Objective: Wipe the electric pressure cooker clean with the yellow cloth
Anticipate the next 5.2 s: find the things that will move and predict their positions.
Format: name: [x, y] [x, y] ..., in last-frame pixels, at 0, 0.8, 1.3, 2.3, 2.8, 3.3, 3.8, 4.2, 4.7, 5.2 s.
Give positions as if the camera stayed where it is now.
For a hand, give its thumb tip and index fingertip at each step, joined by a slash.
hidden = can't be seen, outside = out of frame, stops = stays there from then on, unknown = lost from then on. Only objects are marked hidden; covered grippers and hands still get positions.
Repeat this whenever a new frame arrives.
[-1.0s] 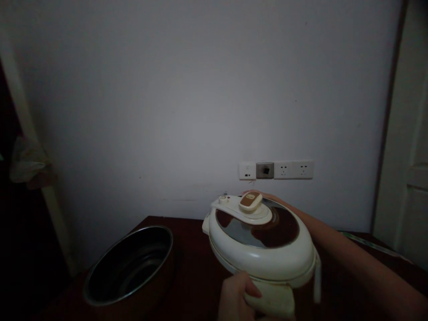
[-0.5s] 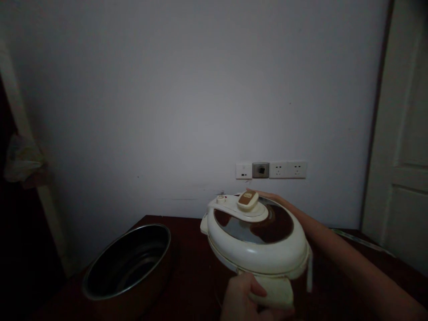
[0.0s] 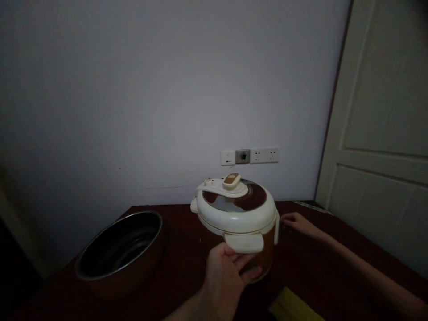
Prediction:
yellow and grey cloth: [294, 308] outside [340, 303] [295, 278] [308, 241] [298, 247] [298, 253] [289, 267] [291, 279] [291, 279]
left hand: [235, 252]/[242, 241] [179, 231]/[172, 228] [188, 239]/[189, 235] [199, 242]/[201, 234] [218, 244]/[211, 236] [254, 254]/[261, 252] stops

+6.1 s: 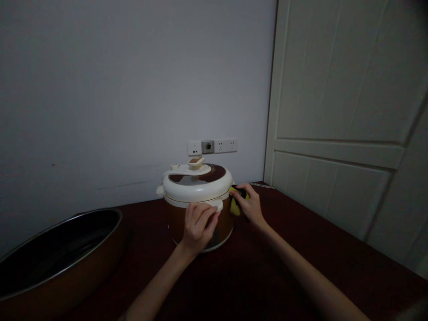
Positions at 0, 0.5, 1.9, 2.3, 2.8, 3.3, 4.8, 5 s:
yellow and grey cloth: [237, 199] [237, 199] [235, 200] [235, 200] [235, 201] [237, 200] [242, 215] [245, 245]
right hand: [231, 193]/[234, 192] [232, 192]/[235, 192] [230, 192]/[233, 191] [231, 191]/[233, 190] [233, 191]/[233, 191] [233, 190]/[234, 191] [235, 201]/[233, 198] [243, 242]/[234, 224]

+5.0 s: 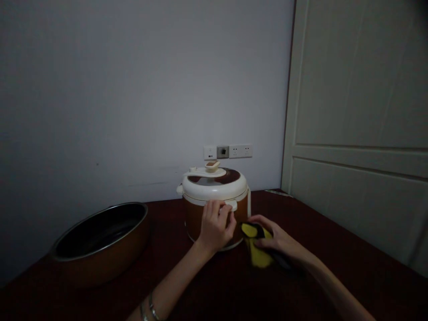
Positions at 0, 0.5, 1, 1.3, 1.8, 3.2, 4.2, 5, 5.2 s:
yellow and grey cloth: [259, 244] [239, 255] [202, 261] [156, 206] [177, 192] [186, 202] [196, 208] [192, 210] [184, 209]
left hand: [230, 214]/[231, 210] [225, 254]/[222, 226] [199, 253]/[199, 250] [151, 209]/[152, 205] [176, 207]/[178, 192] [187, 201]/[183, 202] [203, 205]/[191, 209] [195, 200]/[186, 207] [186, 194]/[180, 201]
right hand: [257, 241]/[248, 224] [241, 246]/[234, 237] [221, 251]/[213, 236] [259, 203]/[255, 197] [249, 211]/[248, 201] stops

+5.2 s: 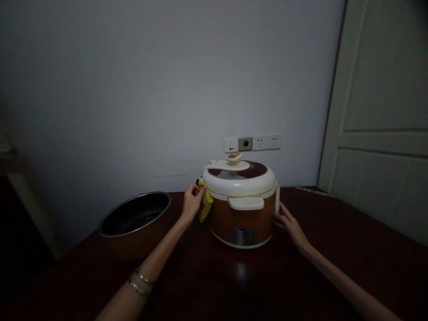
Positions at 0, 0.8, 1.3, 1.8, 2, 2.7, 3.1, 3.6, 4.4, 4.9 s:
yellow and grey cloth: [205, 202] [204, 203] [195, 193] [240, 239] [257, 232] [286, 247] [245, 204] [258, 210] [248, 211] [254, 207]
left hand: [206, 186]/[200, 193] [205, 187]/[204, 195] [193, 177]/[195, 182] unknown
right hand: [276, 212]/[277, 199] [276, 212]/[277, 199] [295, 198]/[288, 190] [248, 236]/[240, 198] [260, 225]/[255, 205] [280, 238]/[273, 230] [250, 223]/[224, 201] [275, 227]/[242, 202] [249, 213]/[233, 204] [256, 216]/[242, 203]

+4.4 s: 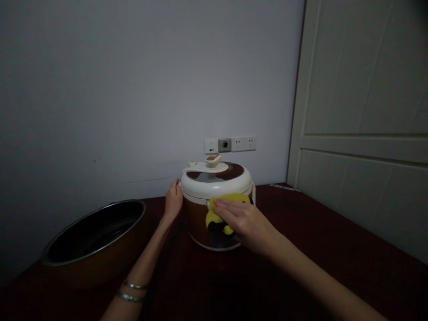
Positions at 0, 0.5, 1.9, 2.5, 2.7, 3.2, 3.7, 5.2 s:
yellow and grey cloth: [226, 215] [232, 211] [235, 217] [237, 218] [247, 218] [273, 208] [260, 201] [256, 214]
left hand: [178, 186]/[181, 178] [178, 186]/[181, 179] [178, 186]/[181, 180] [178, 186]/[181, 180] [178, 186]/[181, 179] [196, 188]/[200, 178] [221, 216]/[225, 210] [223, 212]/[223, 210]
right hand: [227, 217]/[212, 209] [234, 219]/[220, 208] [236, 230]/[222, 223] [238, 231]/[224, 223] [252, 232]/[236, 223] [269, 201]/[269, 198] [256, 207]/[254, 197] [257, 222]/[247, 208]

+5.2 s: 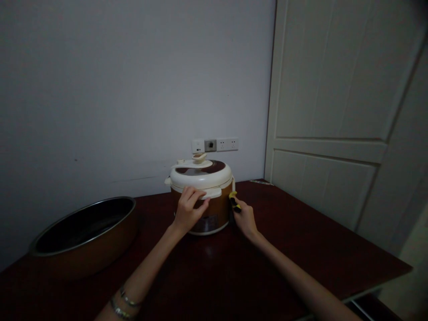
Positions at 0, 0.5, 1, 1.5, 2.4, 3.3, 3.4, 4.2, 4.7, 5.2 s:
yellow and grey cloth: [234, 202] [218, 219] [221, 214] [217, 216] [230, 221] [234, 187] [232, 186] [230, 214] [230, 213] hidden
left hand: [206, 198]/[206, 196] [203, 194]/[207, 195] [201, 191]/[207, 195] [201, 192]/[206, 196] [202, 193]/[207, 196] stops
right hand: [235, 208]/[228, 197] [217, 229]/[206, 225] [221, 222]/[210, 219] [218, 225]/[207, 223] [233, 230]/[223, 219] [230, 191]/[229, 179] [230, 193]/[232, 177] [228, 224]/[232, 203] [228, 222]/[231, 201] unknown

